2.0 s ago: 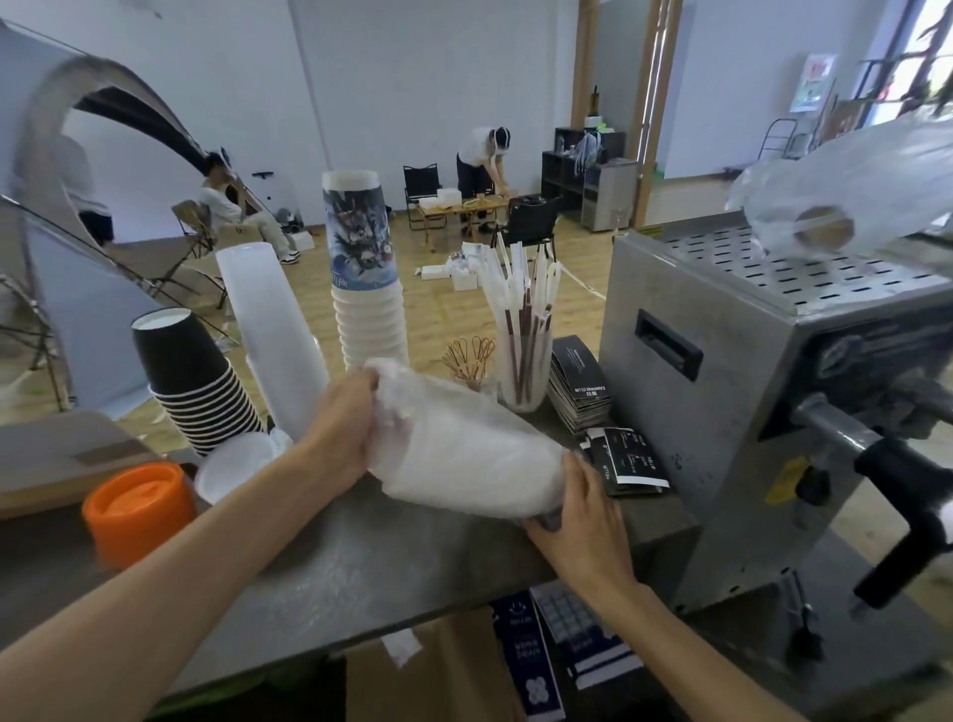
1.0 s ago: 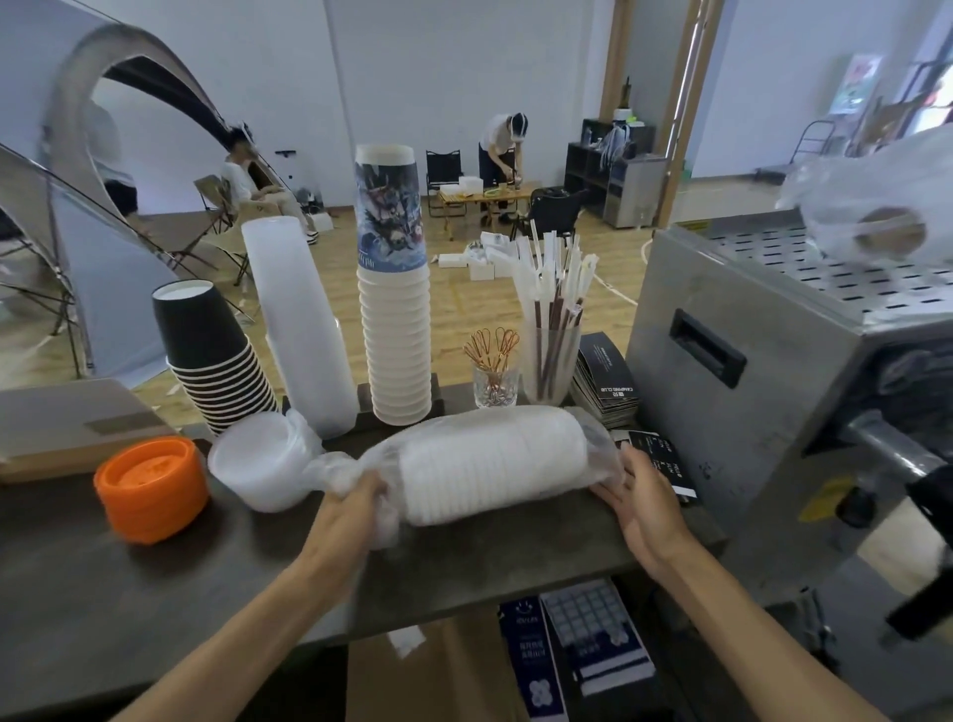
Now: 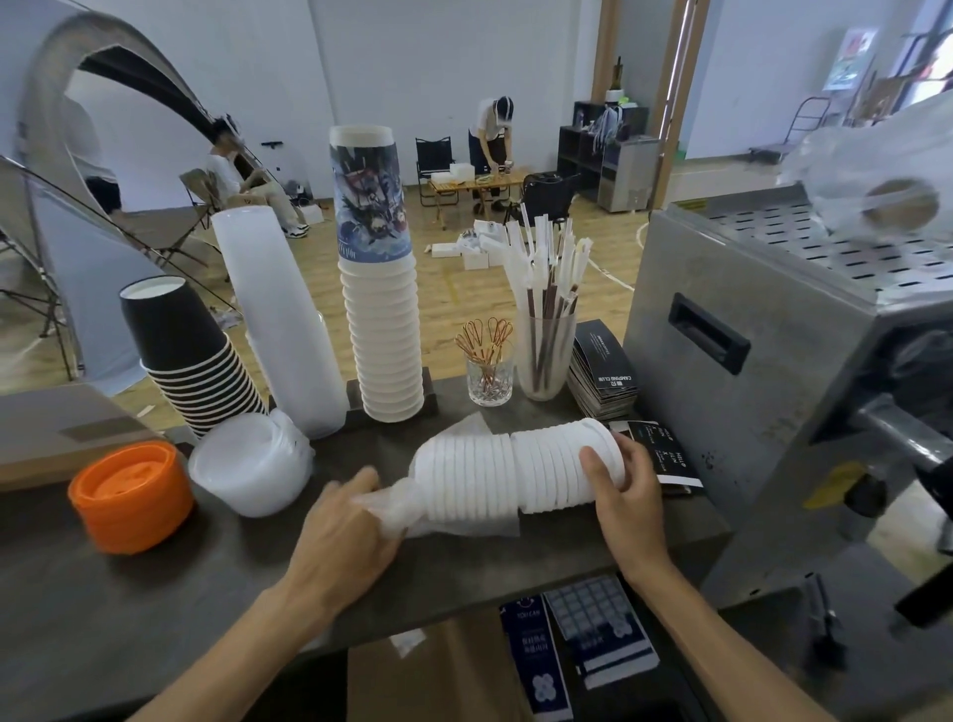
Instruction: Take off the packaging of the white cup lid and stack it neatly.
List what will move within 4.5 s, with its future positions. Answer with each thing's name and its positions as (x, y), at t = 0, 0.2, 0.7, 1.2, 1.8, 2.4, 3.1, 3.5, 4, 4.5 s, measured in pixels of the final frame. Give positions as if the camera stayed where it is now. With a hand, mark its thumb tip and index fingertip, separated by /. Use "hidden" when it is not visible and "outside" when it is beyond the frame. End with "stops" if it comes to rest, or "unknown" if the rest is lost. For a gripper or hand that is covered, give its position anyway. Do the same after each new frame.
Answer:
stack of white cup lids: (517, 472) (518, 480) (498, 477) (469, 472) (405, 472) (364, 468) (396, 471) (432, 394) (361, 420) (371, 425)
translucent plastic lid sleeve: (439, 488) (381, 468) (257, 488) (245, 562) outside outside stops
left hand: (406, 513)/(404, 504) (393, 452)/(397, 458) (275, 460)/(269, 468) (288, 618)/(307, 570) outside (75, 559)/(47, 472) (350, 488)/(366, 413) (429, 476)/(413, 396) (350, 381)/(323, 308) (370, 373)/(368, 314)
right hand: (587, 450)/(607, 433) (592, 449)/(611, 433) (570, 451)/(596, 429) (496, 477)/(562, 438) (418, 499)/(483, 449) (370, 511)/(446, 449) (439, 527)/(443, 436) (418, 378)/(451, 318) (357, 426)/(417, 343) (340, 411)/(379, 350)

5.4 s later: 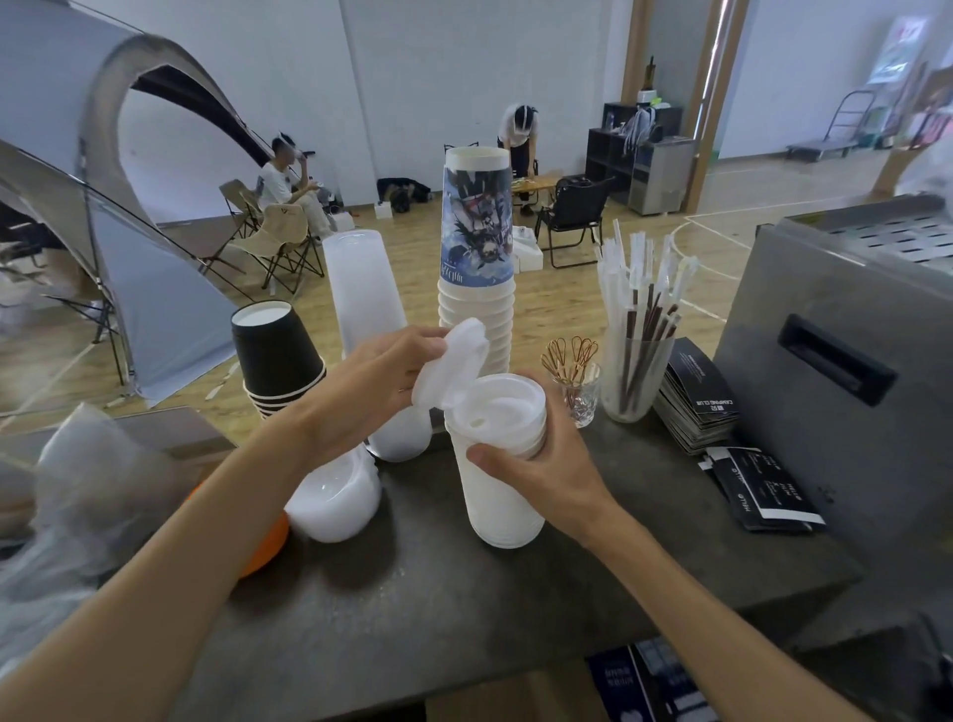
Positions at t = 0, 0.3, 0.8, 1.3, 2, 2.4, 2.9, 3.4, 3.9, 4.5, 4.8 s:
stack of white cup lids: (500, 464) (498, 463) (498, 471) (495, 460) (494, 480) (499, 471) (493, 479) (488, 470) (459, 468) (477, 538) (472, 548)
single white cup lid: (451, 363) (460, 368) (503, 380) (488, 392) (474, 390) (446, 375) (480, 423) (484, 413) hidden hidden hidden
left hand: (449, 353)/(464, 339) (476, 347)/(475, 341) (541, 387)/(486, 360) (538, 343)/(516, 340) (489, 437)/(507, 347) (460, 398)/(460, 326) (443, 460)/(539, 398) (497, 477)/(531, 381) (435, 486)/(406, 380) (444, 588)/(415, 474) (447, 606)/(417, 498)
right hand: (469, 453)/(505, 377) (468, 453)/(505, 377) (459, 445)/(499, 382) (463, 446)/(500, 380) (452, 463)/(492, 388) (466, 468)/(505, 387) (462, 472)/(469, 380) (458, 497)/(480, 402) (487, 544)/(497, 452) (523, 599)/(509, 474) (509, 619)/(495, 481)

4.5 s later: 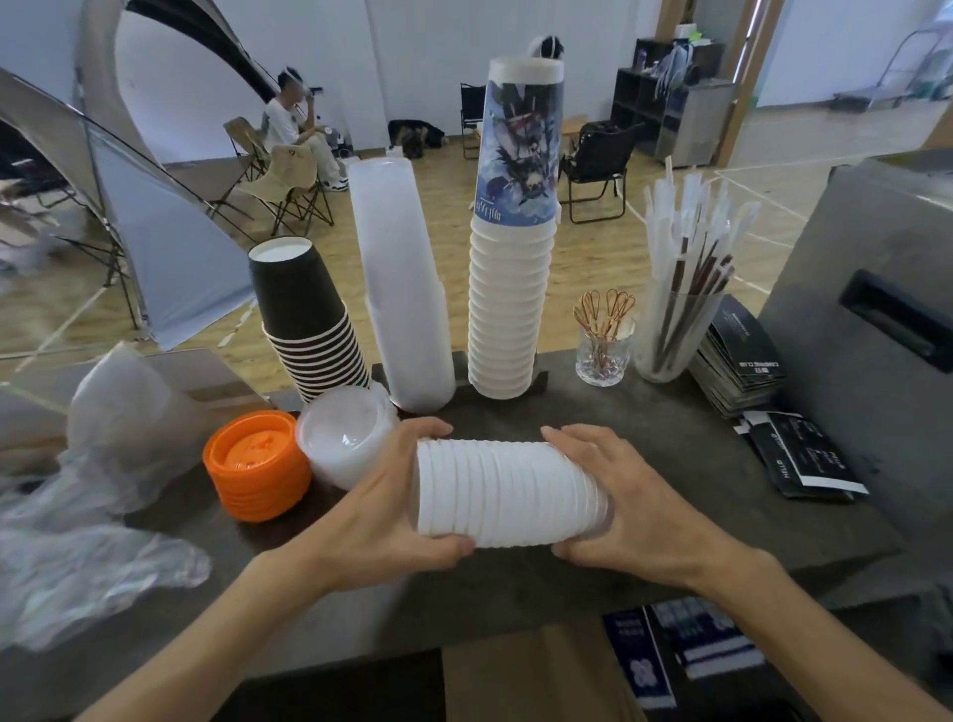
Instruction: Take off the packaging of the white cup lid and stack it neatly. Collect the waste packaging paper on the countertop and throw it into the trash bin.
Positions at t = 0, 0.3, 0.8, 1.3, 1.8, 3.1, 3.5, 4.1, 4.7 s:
stack of white cup lids: (508, 493) (504, 503) (507, 511) (508, 499) (549, 398) (546, 378) stops
translucent plastic lid sleeve: (127, 454) (127, 454) (127, 454) (127, 454) (127, 454) (127, 454) (127, 454) (158, 494) (246, 580)
left hand: (476, 541)/(446, 425) (479, 559)/(449, 449) (493, 558)/(457, 457) (495, 554)/(451, 448) (554, 411)/(509, 302) (524, 424)/(522, 337) (210, 577)/(221, 540) outside outside
right hand: (555, 555)/(544, 429) (541, 574)/(530, 436) (537, 575)/(533, 451) (534, 561)/(539, 439) (545, 463)/(586, 372) (554, 477)/(604, 453) (259, 605)/(284, 598) (38, 665)/(35, 656) (88, 683)/(96, 671)

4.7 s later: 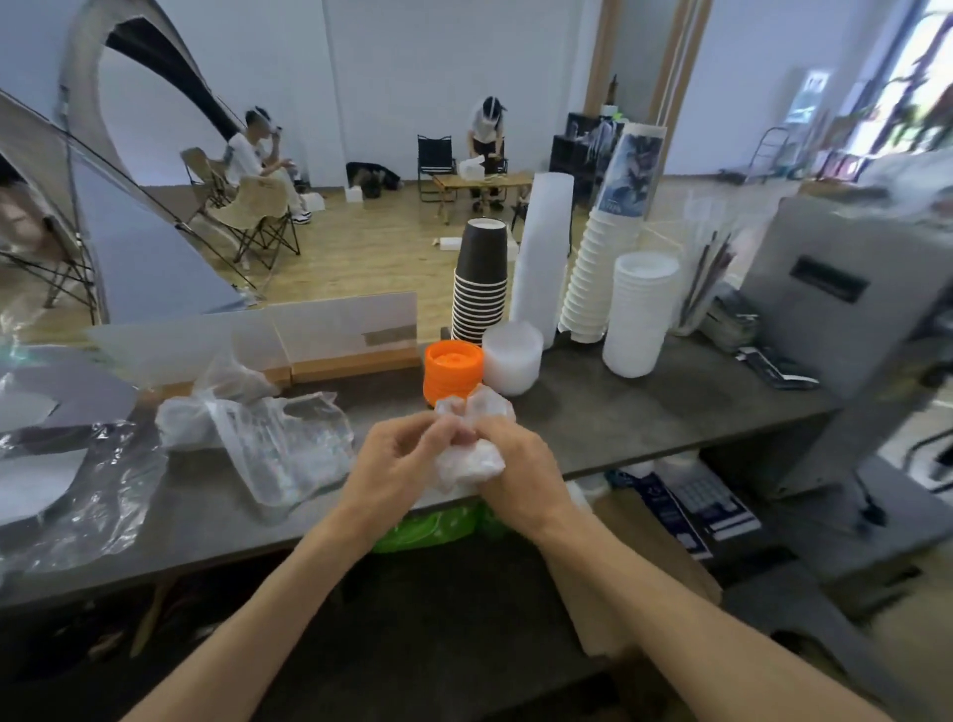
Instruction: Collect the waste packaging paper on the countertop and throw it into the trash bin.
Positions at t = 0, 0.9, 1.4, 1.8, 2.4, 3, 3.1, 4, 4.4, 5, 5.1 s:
translucent plastic lid sleeve: (471, 439) (818, 593) (765, 653) (808, 711) hidden hidden hidden hidden hidden hidden hidden
crumpled translucent plastic bag: (265, 432) hidden hidden hidden hidden hidden hidden (253, 426) (256, 441) (363, 471) (350, 487)
cardboard trash box: hidden (870, 648) (851, 676) (838, 695) (821, 721) (808, 674) stops
left hand: (464, 429)/(477, 423) (850, 596)/(844, 577) (792, 651)/(795, 615) (832, 711)/(812, 658) outside/(829, 709) (769, 651)/(759, 626) (749, 615)/(735, 594) (216, 574)/(228, 533) (189, 529)/(200, 481) (301, 507)/(318, 517) (286, 502)/(303, 520)
right hand: (464, 446)/(463, 442) (877, 594)/(866, 552) unknown

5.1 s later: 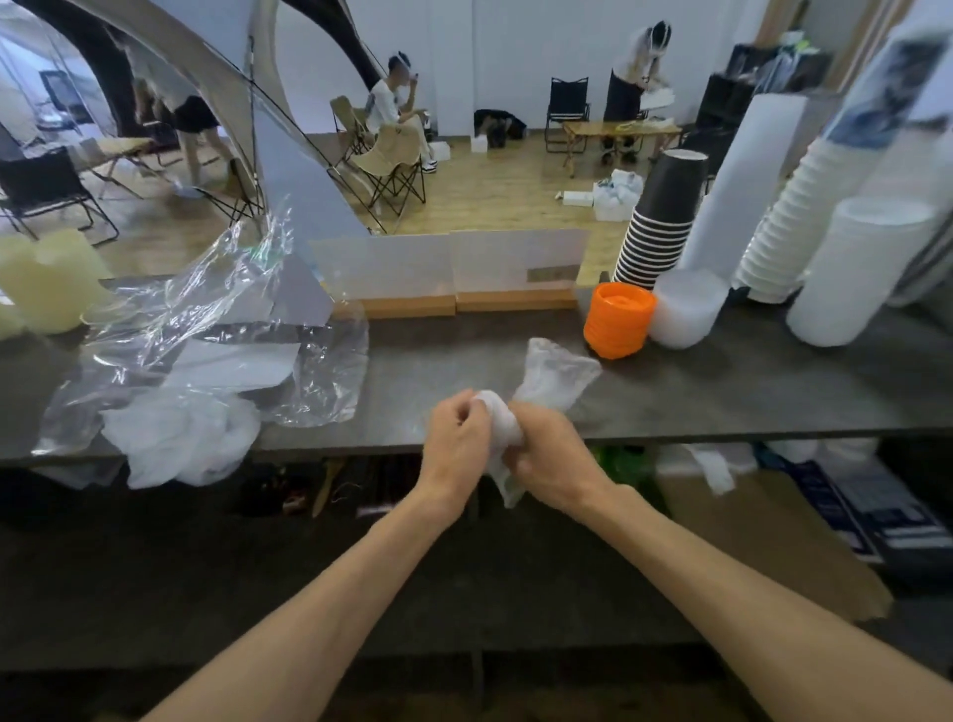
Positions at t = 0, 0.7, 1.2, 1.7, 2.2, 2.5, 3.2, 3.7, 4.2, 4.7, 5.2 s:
crumpled translucent plastic bag: (524, 405) (855, 648) outside outside outside outside hidden hidden hidden hidden hidden
clear plastic bag with paper insert: (220, 345) (220, 345) (220, 345) (220, 345) (220, 345) (220, 345) (220, 345) (220, 345) (220, 345) (208, 339) (220, 270)
cardboard trash box: outside outside outside (924, 685) outside outside outside hidden hidden hidden hidden
left hand: (483, 403)/(501, 420) (911, 682)/(907, 628) outside outside outside outside outside/(941, 654) (671, 529)/(662, 474) (257, 476)/(228, 401) (218, 447)/(187, 397) (241, 334)/(78, 238)
right hand: (503, 448)/(487, 426) (886, 655)/(886, 620) outside outside/(929, 707) outside outside outside (708, 523)/(693, 484) (326, 457)/(324, 403) (257, 362)/(266, 366) (266, 318)/(280, 346)

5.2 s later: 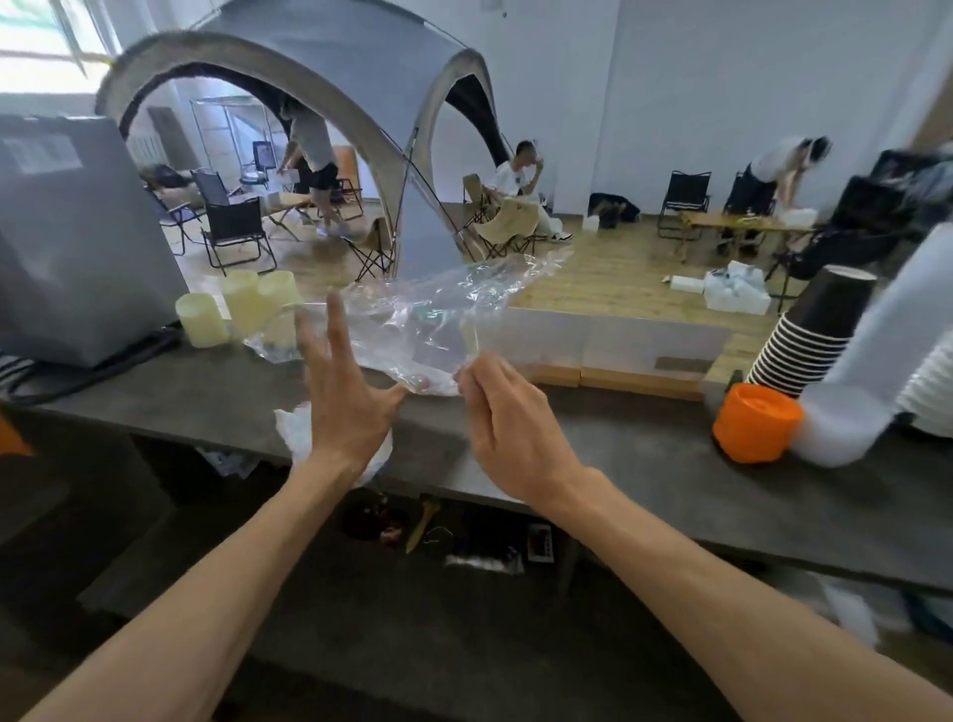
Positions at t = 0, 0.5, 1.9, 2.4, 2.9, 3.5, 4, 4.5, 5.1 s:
clear plastic bag with paper insert: (417, 325) (798, 512) outside outside outside outside hidden hidden hidden
left hand: (425, 379)/(340, 291) (813, 558)/(790, 542) outside outside outside outside outside outside/(856, 658) (347, 486)/(338, 419)
right hand: (470, 373)/(472, 397) (840, 546)/(770, 572) outside unknown

